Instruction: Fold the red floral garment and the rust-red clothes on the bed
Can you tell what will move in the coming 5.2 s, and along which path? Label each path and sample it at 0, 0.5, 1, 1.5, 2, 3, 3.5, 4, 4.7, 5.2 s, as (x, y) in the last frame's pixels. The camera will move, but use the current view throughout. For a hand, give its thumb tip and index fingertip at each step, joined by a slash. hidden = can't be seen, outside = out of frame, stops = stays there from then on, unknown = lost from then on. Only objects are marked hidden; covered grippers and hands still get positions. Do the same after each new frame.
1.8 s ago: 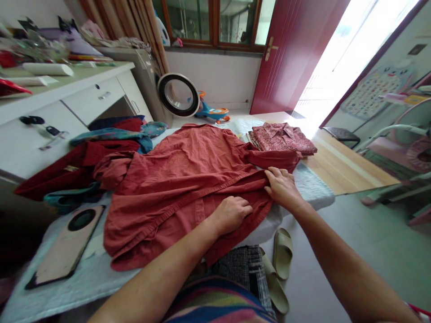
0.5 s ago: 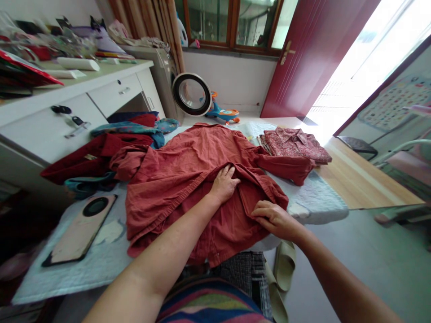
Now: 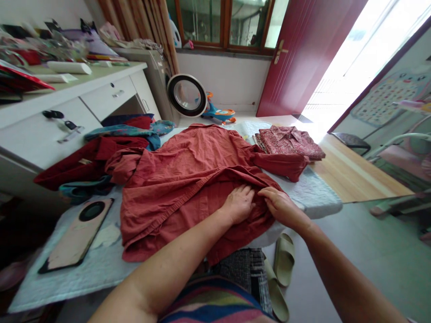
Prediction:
left hand: (255, 204)/(254, 194) (261, 219)/(261, 199) (250, 191)/(251, 178) (248, 196)/(254, 188) (249, 204)/(247, 188) (248, 235)/(259, 229) (175, 219)/(176, 202) (140, 199)/(147, 190) (151, 215)/(145, 202) (149, 209)/(159, 204)
right hand: (267, 199)/(255, 195) (270, 198)/(258, 190) (269, 199)/(260, 197) (261, 196)/(251, 185) (267, 210)/(261, 203) (280, 222)/(269, 213) (230, 220)/(220, 213) (176, 224)/(167, 220) (159, 235)/(152, 236) (156, 229)/(153, 216)

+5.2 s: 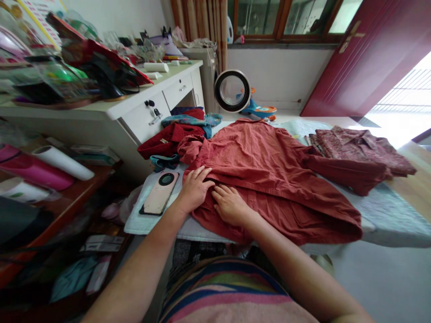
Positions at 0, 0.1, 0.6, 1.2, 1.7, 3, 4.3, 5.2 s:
left hand: (208, 187)/(214, 185) (209, 185)/(212, 184) (210, 192)/(211, 179) (206, 182)/(210, 173) (204, 183)/(212, 178) (204, 197)/(207, 184) (195, 197)/(200, 188) (186, 202)/(192, 200)
right hand: (213, 205)/(210, 194) (213, 211)/(208, 200) (223, 186)/(214, 182) (221, 177)/(217, 178) (219, 180)/(217, 183) (220, 191)/(216, 193) (260, 213)/(252, 211) (356, 231)/(342, 224)

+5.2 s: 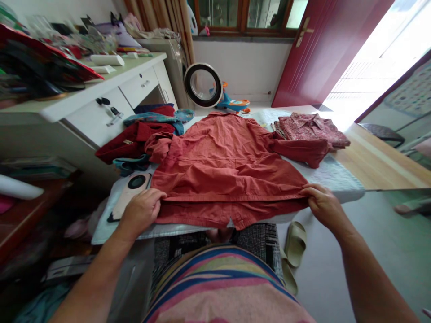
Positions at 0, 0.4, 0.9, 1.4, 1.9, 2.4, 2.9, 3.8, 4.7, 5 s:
left hand: (159, 201)/(166, 198) (203, 211)/(209, 210) (217, 225)/(223, 222) (227, 233)/(228, 227) (230, 230)/(227, 231) (210, 220)/(216, 209) (175, 208)/(184, 204) (149, 224)/(158, 214) (230, 230)/(229, 226) (224, 226)/(228, 222)
right hand: (309, 197)/(300, 194) (261, 210)/(255, 209) (242, 224)/(237, 226) (234, 232)/(230, 234) (240, 200)/(233, 198) (241, 219)/(235, 222) (268, 208)/(260, 207) (303, 204)/(300, 198) (269, 221)/(263, 211) (242, 226)/(238, 221)

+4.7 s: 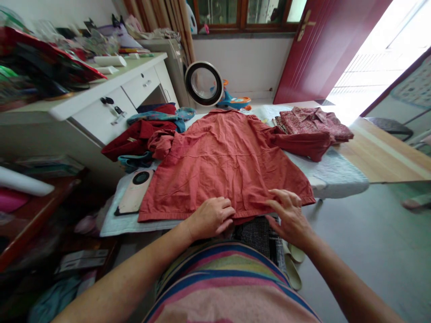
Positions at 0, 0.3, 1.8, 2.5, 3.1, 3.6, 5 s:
rust-red long-sleeved shirt: (222, 162) (222, 162) (224, 163) (222, 161) (220, 158) stops
left hand: (232, 222)/(231, 218) (226, 218)/(230, 214) (230, 217)/(230, 216) (218, 179)/(217, 170) (159, 139)/(153, 135) (206, 151)/(211, 148) (172, 116)/(174, 118)
right hand: (271, 213)/(265, 204) (244, 218)/(240, 213) (237, 215)/(238, 220) (224, 160)/(224, 151) (218, 140)/(218, 135) (216, 143)/(217, 138) (216, 143)/(217, 138)

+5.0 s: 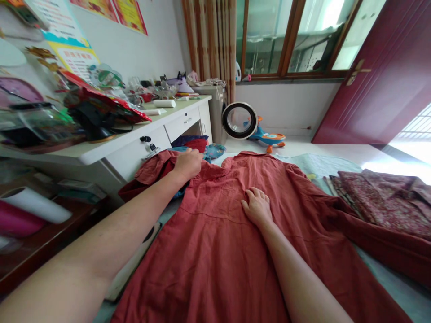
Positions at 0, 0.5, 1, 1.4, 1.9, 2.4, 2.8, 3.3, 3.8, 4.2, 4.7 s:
left hand: (199, 161)/(201, 162) (219, 172)/(217, 172) (217, 158)/(215, 155) (218, 158)/(218, 159) (234, 170)/(231, 167) (222, 158)/(221, 158) (228, 156)/(230, 155) (226, 157)/(227, 157) (225, 156)/(226, 153) (241, 163)/(239, 159) (244, 164)/(239, 158)
right hand: (243, 199)/(245, 191) (243, 199)/(245, 191) (243, 199)/(245, 191) (243, 199)/(244, 191) (243, 200)/(244, 191) (242, 200)/(244, 191) (243, 200)/(244, 191) (243, 200)/(244, 191) (243, 200)/(244, 191) (242, 200)/(244, 191) (260, 177)/(258, 175)

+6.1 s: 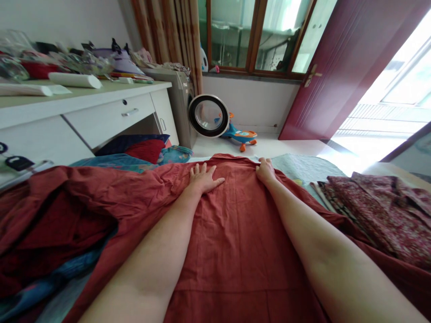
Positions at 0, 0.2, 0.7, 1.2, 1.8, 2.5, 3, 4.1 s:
rust-red long-sleeved shirt: (229, 260) (230, 260) (231, 261) (231, 261) (229, 259) (231, 260) (229, 260) (219, 263)
left hand: (225, 178)/(214, 166) (221, 172)/(214, 164) (215, 174)/(204, 165) (235, 180)/(231, 169) (219, 174)/(211, 165) (233, 181)/(229, 170) unknown
right hand: (259, 167)/(258, 161) (254, 169)/(255, 165) (253, 171)/(260, 165) (235, 180)/(237, 169) (249, 169)/(255, 163) (254, 177)/(259, 170) (250, 197)/(253, 184) (230, 221)/(235, 202)

